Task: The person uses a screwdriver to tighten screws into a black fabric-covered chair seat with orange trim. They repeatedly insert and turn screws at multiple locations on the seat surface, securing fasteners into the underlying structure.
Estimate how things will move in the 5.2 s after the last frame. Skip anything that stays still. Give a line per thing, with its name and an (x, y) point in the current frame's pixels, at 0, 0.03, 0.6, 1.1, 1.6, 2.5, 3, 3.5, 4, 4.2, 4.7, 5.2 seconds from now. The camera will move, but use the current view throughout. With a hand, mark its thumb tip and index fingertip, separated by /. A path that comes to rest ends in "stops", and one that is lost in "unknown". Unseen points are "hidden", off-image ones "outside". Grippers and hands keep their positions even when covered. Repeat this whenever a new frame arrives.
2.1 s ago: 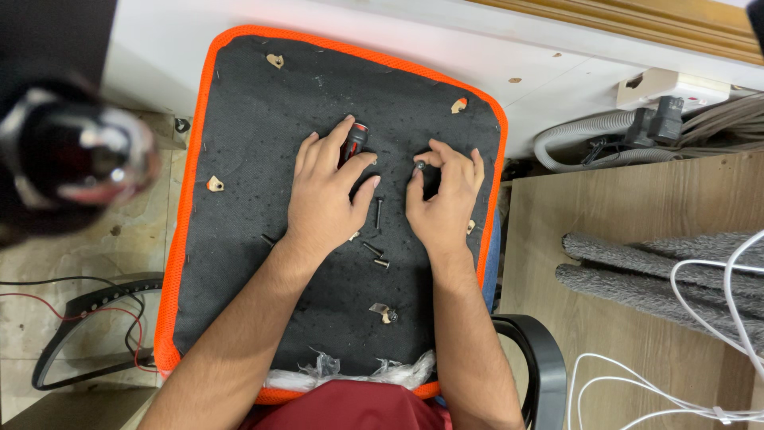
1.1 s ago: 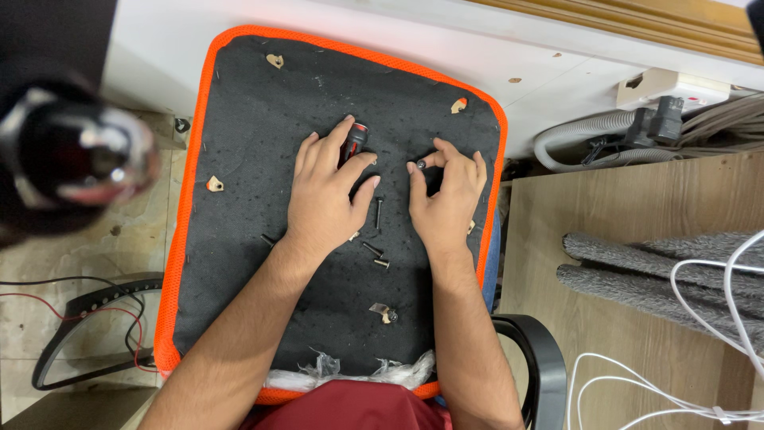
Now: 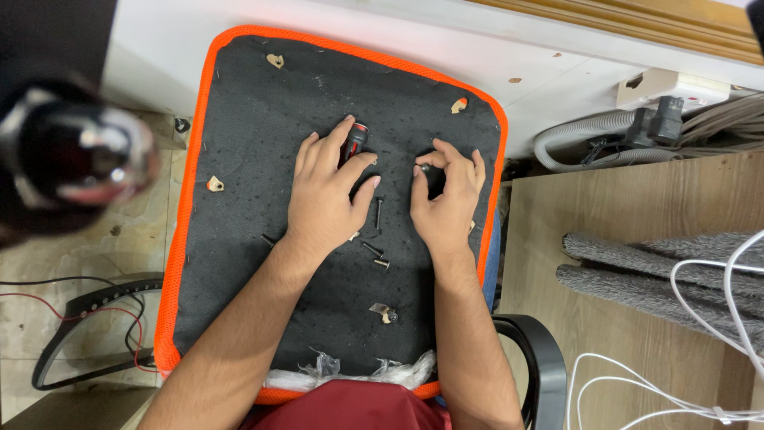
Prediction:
red and black screwdriver: (355, 141) (355, 141) (355, 141) (355, 141) (355, 141) (355, 141) (365, 185) (364, 195) (464, 177) (467, 191) (497, 193) (462, 196)
black screw: (421, 166) (421, 166) (422, 166) (404, 177) (382, 190) (378, 173) (369, 173) (361, 173) (353, 173) hidden hidden hidden
left hand: (377, 182)/(370, 159) (377, 181)/(370, 158) (377, 181)/(371, 158) (376, 179)/(370, 158) (372, 180)/(371, 156) (377, 179)/(367, 173) (351, 165)/(353, 165) (337, 163)/(340, 164) (360, 169)/(359, 163) (369, 176)/(369, 158) (377, 186)/(380, 148) (376, 185)/(381, 155)
right hand: (418, 169)/(433, 146) (419, 170)/(433, 146) (414, 170)/(417, 160) (395, 181)/(398, 167) (374, 190)/(388, 181) (385, 183)/(389, 174) (353, 209)/(376, 161) (359, 207)/(371, 174) (469, 181)/(466, 159) (481, 185)/(454, 179) (498, 189)/(494, 175) (451, 194)/(462, 178)

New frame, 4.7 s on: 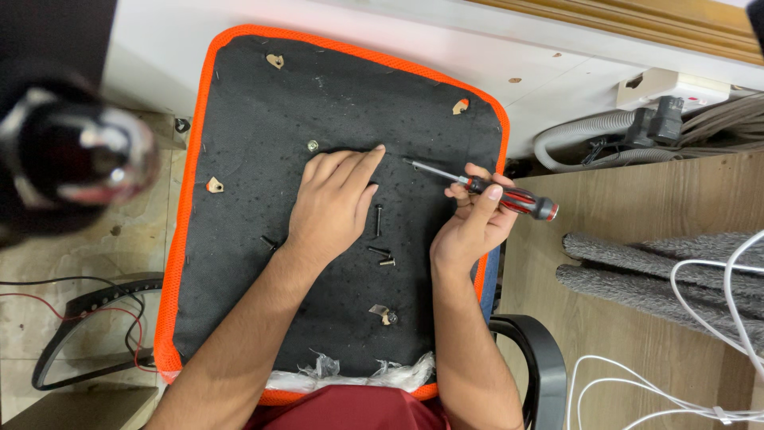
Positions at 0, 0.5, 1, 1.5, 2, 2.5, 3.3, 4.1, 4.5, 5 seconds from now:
red and black screwdriver: (497, 193) (462, 197) (462, 171) (458, 148) (462, 154) (463, 161) (450, 169) (457, 157) (462, 161) (455, 162)
right hand: (497, 189)/(494, 175) (451, 195)/(462, 178) (452, 172)/(458, 152) (439, 156)/(441, 138) (430, 157)/(437, 150) (559, 181)/(522, 132) (493, 146)/(475, 179) (545, 129)/(511, 143) (554, 146)/(502, 136) (529, 136)/(493, 143)

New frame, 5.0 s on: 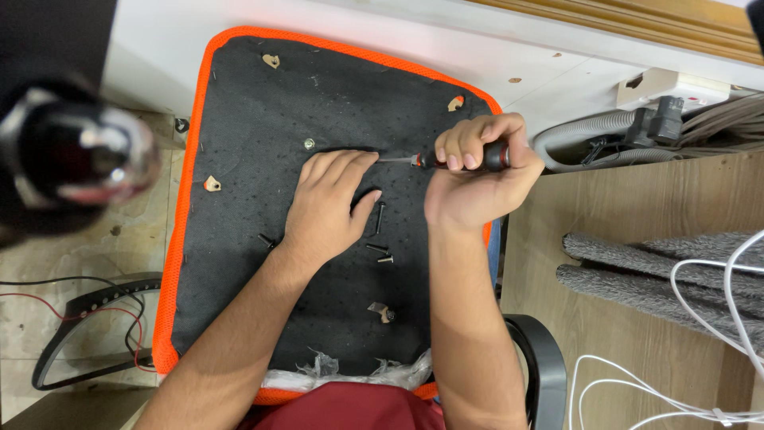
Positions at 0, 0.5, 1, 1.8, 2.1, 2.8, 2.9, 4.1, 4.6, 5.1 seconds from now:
red and black screwdriver: (454, 159) (456, 151) (456, 163) (456, 169) (454, 178) (454, 171) (458, 175) stops
left hand: (378, 193)/(375, 155) (376, 195)/(373, 156) (377, 194)/(374, 156) (379, 192)/(376, 155) (378, 193)/(375, 156) (376, 200)/(373, 156) (376, 201)/(373, 157) (387, 208)/(386, 170) (382, 204)/(382, 177) (390, 169)/(392, 158)
right hand: (528, 134)/(492, 141) (545, 149)/(506, 102) (539, 148)/(482, 141) (539, 172)/(492, 152) (522, 176)/(486, 174) (479, 173)/(492, 141) (454, 170)/(493, 147) (437, 182)/(444, 161) (426, 175)/(440, 166) (432, 183)/(440, 146)

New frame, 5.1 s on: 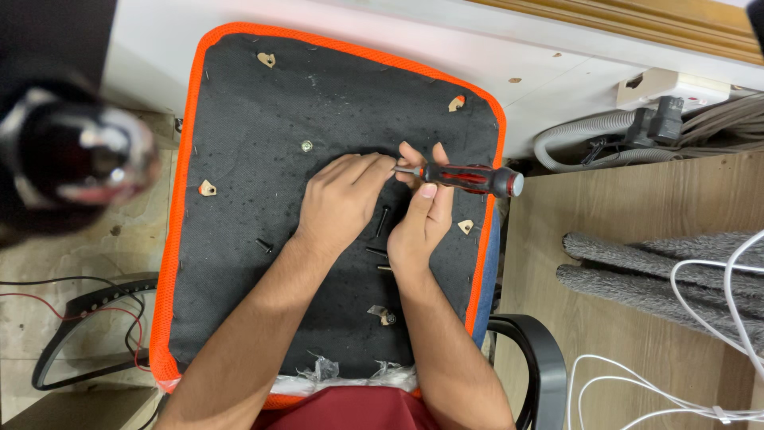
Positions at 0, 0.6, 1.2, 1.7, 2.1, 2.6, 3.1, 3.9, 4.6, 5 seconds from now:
red and black screwdriver: (455, 177) (444, 180) (449, 176) (435, 184) (427, 179) (417, 181) (415, 185) (422, 185) (405, 192) (403, 194)
left hand: (385, 168)/(387, 157) (385, 173)/(378, 163) (376, 172)/(380, 156) (374, 170)/(366, 165) (370, 166)/(366, 160) (369, 165)/(366, 159) (368, 165)/(366, 162) (369, 168)/(370, 161) (368, 166)/(364, 163) (366, 166)/(361, 166)
right hand: (427, 183)/(435, 146) (397, 176)/(399, 166) (396, 170)/(391, 160) (383, 172)/(380, 160) (378, 171)/(376, 157) (370, 170)/(369, 153) (370, 171)/(366, 150) (371, 170)/(368, 146) stops

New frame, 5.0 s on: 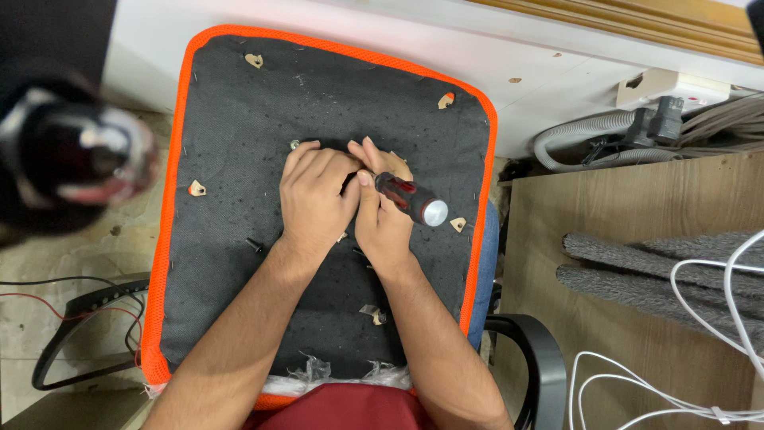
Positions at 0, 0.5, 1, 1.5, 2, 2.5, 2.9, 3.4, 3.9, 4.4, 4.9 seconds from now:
red and black screwdriver: (400, 193) (409, 190) (446, 197) (431, 186) (429, 187) (418, 200) (420, 202) (422, 204) (422, 202) (414, 217) (351, 134)
small silver threaded insert: hidden hidden (360, 162) (347, 161) (341, 158) (355, 163) (360, 165) (359, 164) (358, 164) (354, 165) (342, 155)
left hand: (363, 166)/(358, 165) (360, 164)/(356, 166) (359, 161)/(351, 164) (354, 159)/(349, 151) (342, 156)/(343, 140) (353, 160)/(348, 160) (357, 164)/(356, 166) (357, 164)/(357, 165) (355, 162)/(356, 166) (354, 166)/(353, 157) (340, 158)/(320, 130)
right hand: (365, 172)/(361, 143) (372, 172)/(369, 143) (397, 172)/(384, 159) (383, 167)/(381, 154) (379, 171)/(377, 157) (372, 173)/(368, 160) (375, 175)/(370, 162) (376, 175)/(373, 161) (376, 174)/(370, 161) (370, 180)/(367, 171) (364, 181)/(364, 175)

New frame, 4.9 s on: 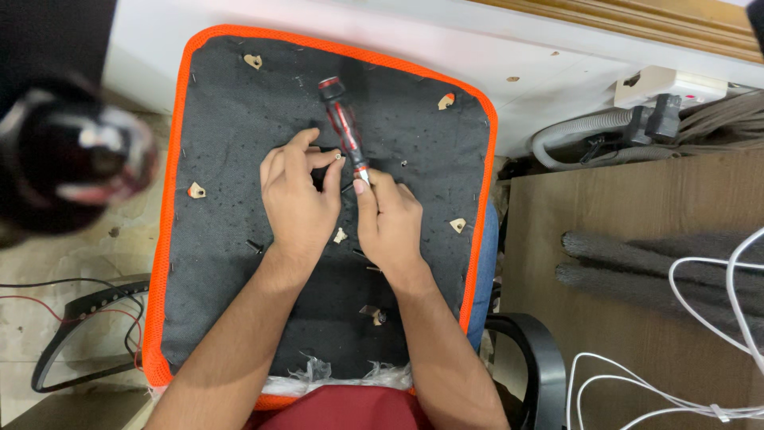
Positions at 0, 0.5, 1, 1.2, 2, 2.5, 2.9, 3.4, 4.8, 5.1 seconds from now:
red and black screwdriver: (347, 135) (333, 139) (340, 139) (343, 138) (358, 181) (355, 176) (350, 163) (359, 170) (348, 175) (339, 167)
left hand: (338, 159)/(316, 131) (337, 163)/(278, 109) (337, 163)/(285, 113) (338, 162)/(290, 113) (335, 163)/(332, 156) stops
right hand: (361, 182)/(361, 176) (354, 188)/(359, 172) (355, 185)/(361, 179) (359, 187)/(362, 181) (336, 165)/(332, 153) (335, 163)/(332, 152) (326, 154)/(340, 156) (335, 161)/(331, 155) (327, 160)/(334, 150) (333, 157)/(332, 151)

